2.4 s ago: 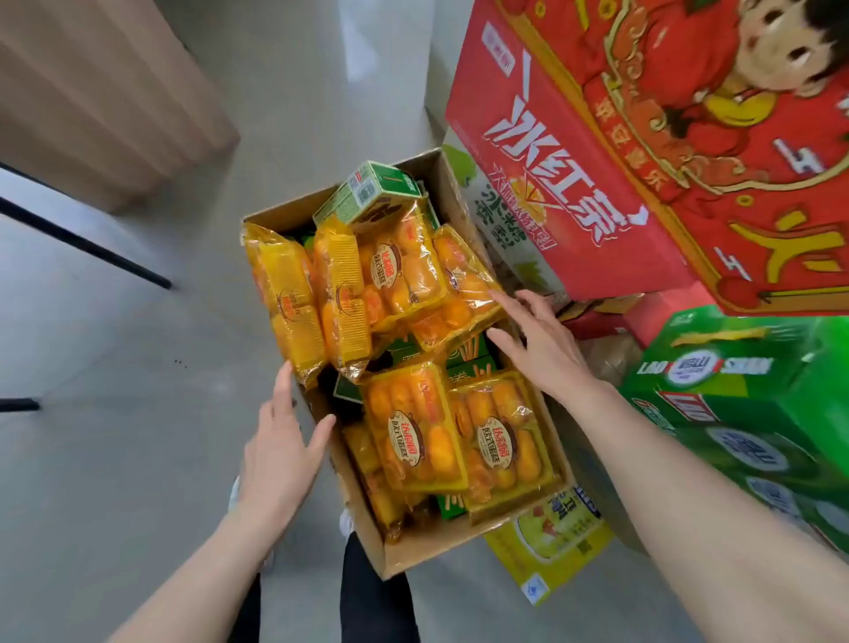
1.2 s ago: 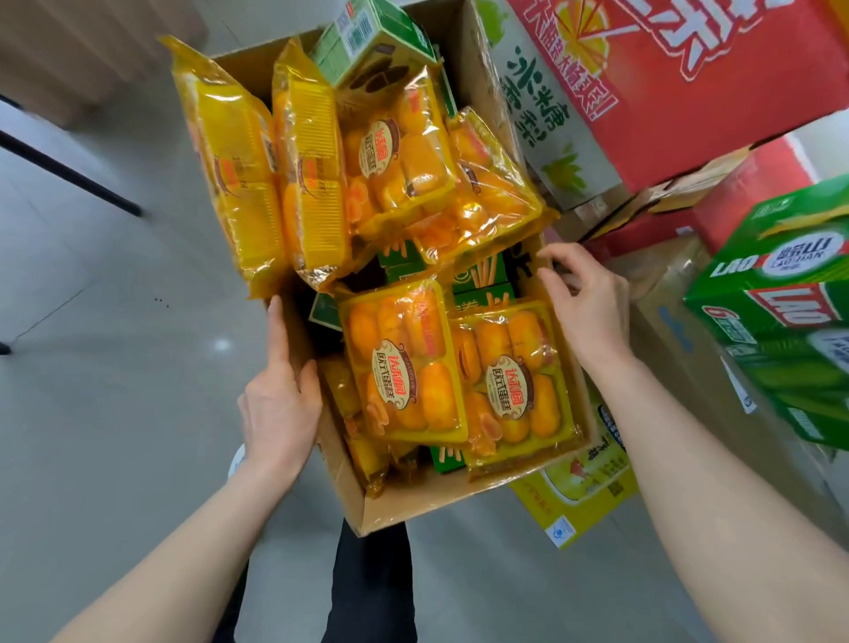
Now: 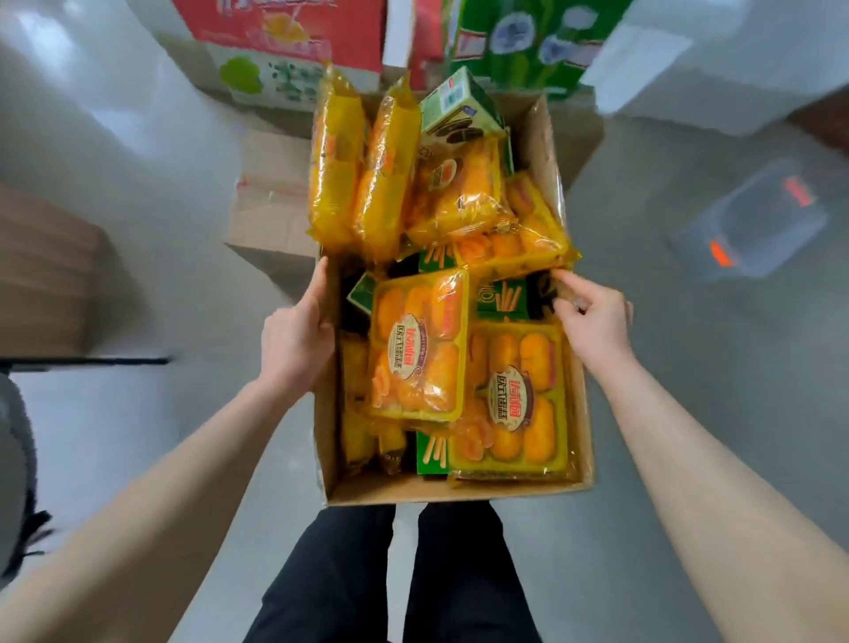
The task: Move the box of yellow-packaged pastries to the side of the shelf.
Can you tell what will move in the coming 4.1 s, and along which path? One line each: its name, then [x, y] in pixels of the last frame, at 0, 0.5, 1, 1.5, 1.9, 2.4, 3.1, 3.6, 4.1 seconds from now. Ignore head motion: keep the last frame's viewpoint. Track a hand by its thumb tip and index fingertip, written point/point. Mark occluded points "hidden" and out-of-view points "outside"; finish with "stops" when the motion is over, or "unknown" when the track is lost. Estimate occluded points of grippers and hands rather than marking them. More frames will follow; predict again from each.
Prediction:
open cardboard box of snacks: [446, 302] [667, 497] outside outside outside outside outside outside outside
yellow pastry pack: [417, 345] [623, 545] outside outside outside outside outside outside outside
yellow pastry pack: [509, 398] [659, 634] outside outside outside outside outside outside outside
yellow pastry pack: [458, 190] [767, 402] outside outside outside outside outside outside outside
yellow pastry pack: [387, 170] [715, 345] outside outside outside outside outside outside outside
yellow pastry pack: [517, 236] [795, 484] outside outside outside outside outside outside outside
yellow pastry pack: [336, 159] [694, 318] outside outside outside outside outside outside outside
yellow pastry pack: [390, 437] [525, 620] outside outside outside outside outside outside hidden
yellow pastry pack: [354, 404] [518, 572] outside outside outside outside outside outside outside
left hand: [316, 323]/[321, 249] [518, 433]/[578, 371] [840, 642]/outside outside outside outside outside outside outside
right hand: [558, 300]/[554, 270] [777, 559]/[796, 525] outside outside outside outside outside outside outside

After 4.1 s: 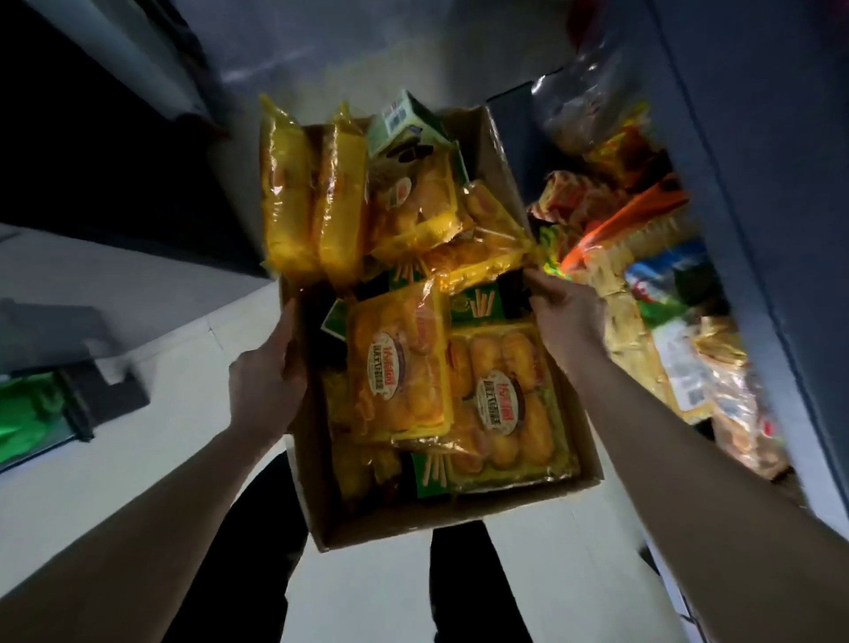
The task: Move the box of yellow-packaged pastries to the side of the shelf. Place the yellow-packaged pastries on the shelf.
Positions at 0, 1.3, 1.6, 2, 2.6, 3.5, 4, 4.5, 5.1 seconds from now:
open cardboard box of snacks: [422, 321] [435, 271] stops
yellow pastry pack: [397, 363] [445, 344] [430, 342] [452, 340] [410, 207] hidden hidden hidden hidden
yellow pastry pack: [501, 403] [498, 343] [491, 347] [523, 332] outside hidden hidden hidden hidden
yellow pastry pack: [341, 199] [374, 237] stops
yellow pastry pack: [483, 243] [476, 223] stops
yellow pastry pack: [288, 190] [337, 236] stops
yellow pastry pack: [348, 444] hidden hidden hidden [408, 366] stops
left hand: [297, 337]/[289, 290] [431, 338]/[451, 311] [439, 345]/[465, 328] [434, 345]/[432, 314] [369, 176]/[451, 6] unknown
right hand: [536, 296]/[525, 268] [520, 346]/[533, 340] [493, 345]/[520, 342] [538, 337]/[558, 321] outside unknown

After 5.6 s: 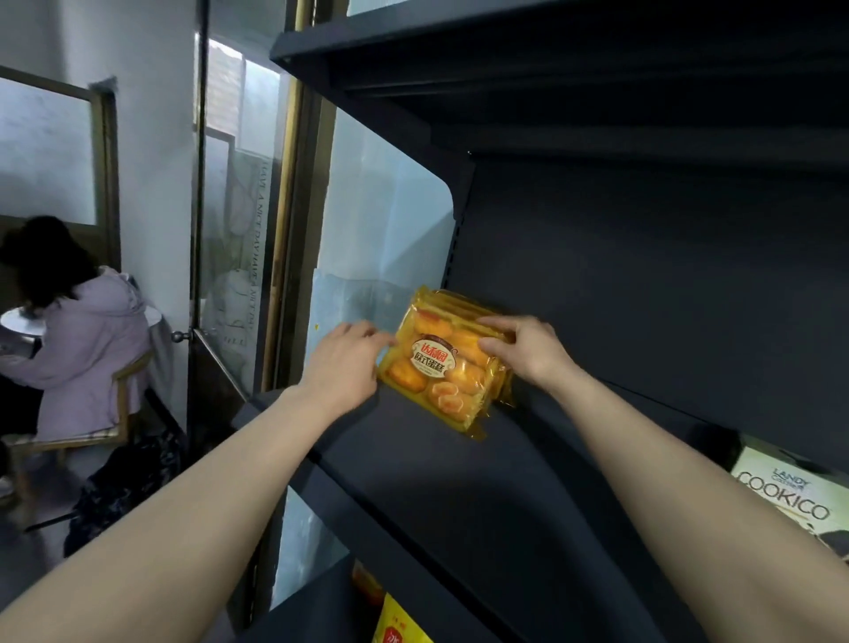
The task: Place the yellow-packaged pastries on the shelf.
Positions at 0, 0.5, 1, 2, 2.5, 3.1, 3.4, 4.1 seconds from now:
yellow pastry pack: [439, 362] [443, 360] [462, 332] stops
left hand: [370, 363]/[396, 335] [380, 387]/[404, 363] [196, 451]/[218, 409] outside outside outside outside outside
right hand: [479, 339]/[478, 317] [482, 336]/[481, 311] [330, 441]/[343, 391] outside outside outside outside outside

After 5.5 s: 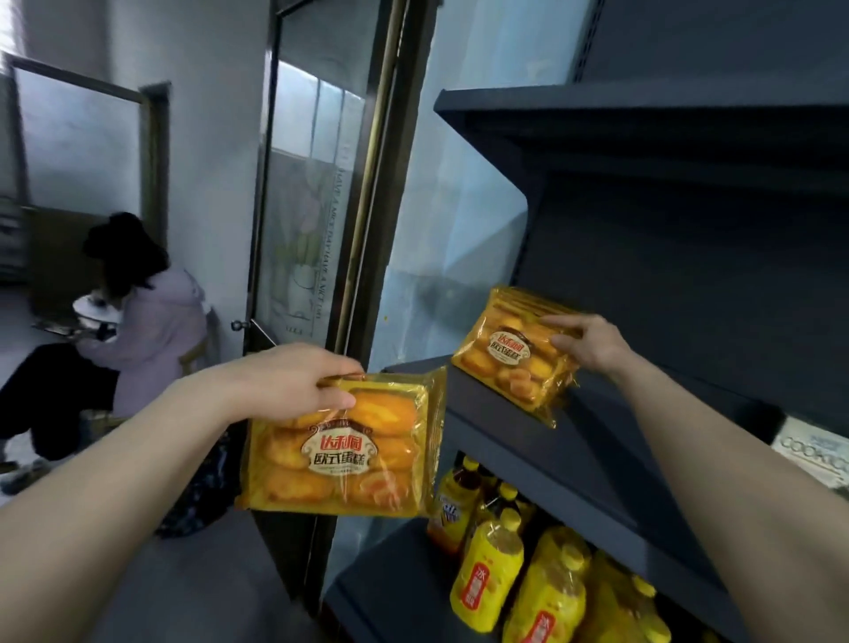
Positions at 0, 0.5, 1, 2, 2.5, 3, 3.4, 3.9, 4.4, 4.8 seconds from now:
yellow pastry pack: [342, 444] [443, 382] [649, 349] [643, 379] [624, 390] stops
left hand: [359, 399]/[367, 395] [468, 335]/[469, 338] [596, 300]/[612, 241] [523, 389]/[535, 336] [477, 386]/[488, 339] [287, 580]/[302, 525] outside outside outside outside
right hand: [552, 336]/[540, 318] [545, 290]/[521, 312] [708, 339]/[726, 314] [695, 368]/[691, 336] [634, 375]/[637, 344] [419, 605]/[423, 557] outside outside outside outside

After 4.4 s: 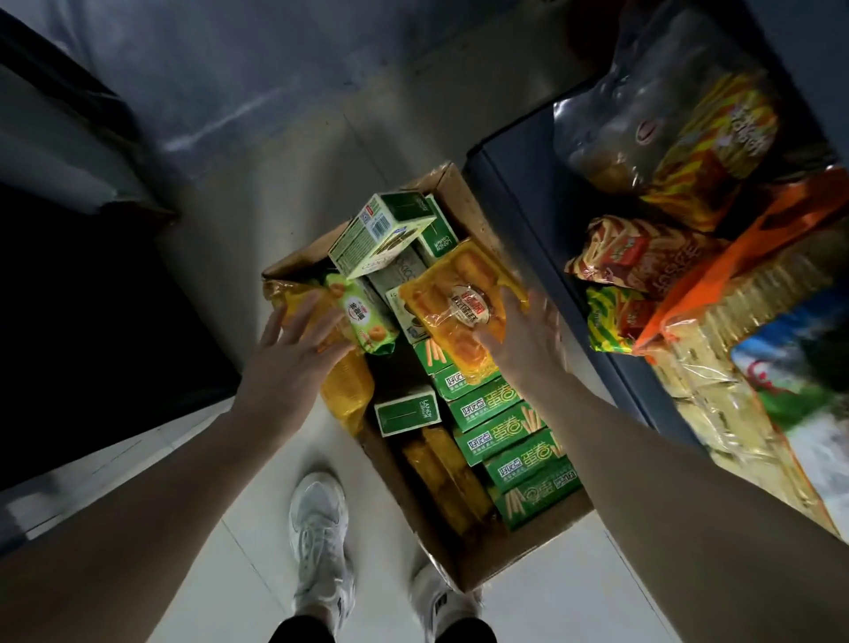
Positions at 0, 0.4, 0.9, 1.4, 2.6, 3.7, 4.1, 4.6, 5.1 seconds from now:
yellow pastry pack: [466, 306] [441, 322] [439, 330] [453, 329] hidden hidden hidden hidden hidden
yellow pastry pack: [332, 358] [344, 354] [347, 368] [356, 378] hidden hidden hidden hidden hidden
left hand: [306, 379]/[341, 347] [334, 359]/[364, 318] [302, 384]/[342, 350] [304, 405]/[341, 370] unknown
right hand: [477, 332]/[507, 287] [471, 341]/[504, 285] [455, 338]/[501, 320] [474, 343]/[516, 283] unknown

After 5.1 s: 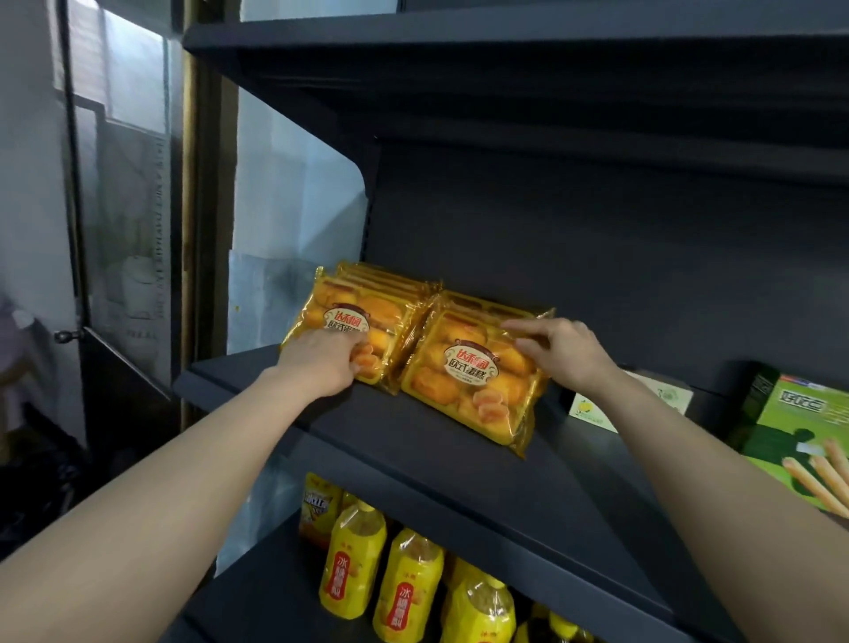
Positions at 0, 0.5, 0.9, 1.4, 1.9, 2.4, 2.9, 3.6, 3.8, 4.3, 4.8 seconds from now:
yellow pastry pack: [474, 370] [472, 371] [425, 414] hidden hidden hidden hidden hidden hidden hidden hidden
left hand: [365, 361]/[370, 332] [328, 359]/[343, 330] [181, 465]/[207, 423] outside outside outside outside outside outside outside outside
right hand: [517, 338]/[500, 323] [506, 337]/[503, 321] [325, 454]/[338, 429] outside outside outside outside outside outside outside outside

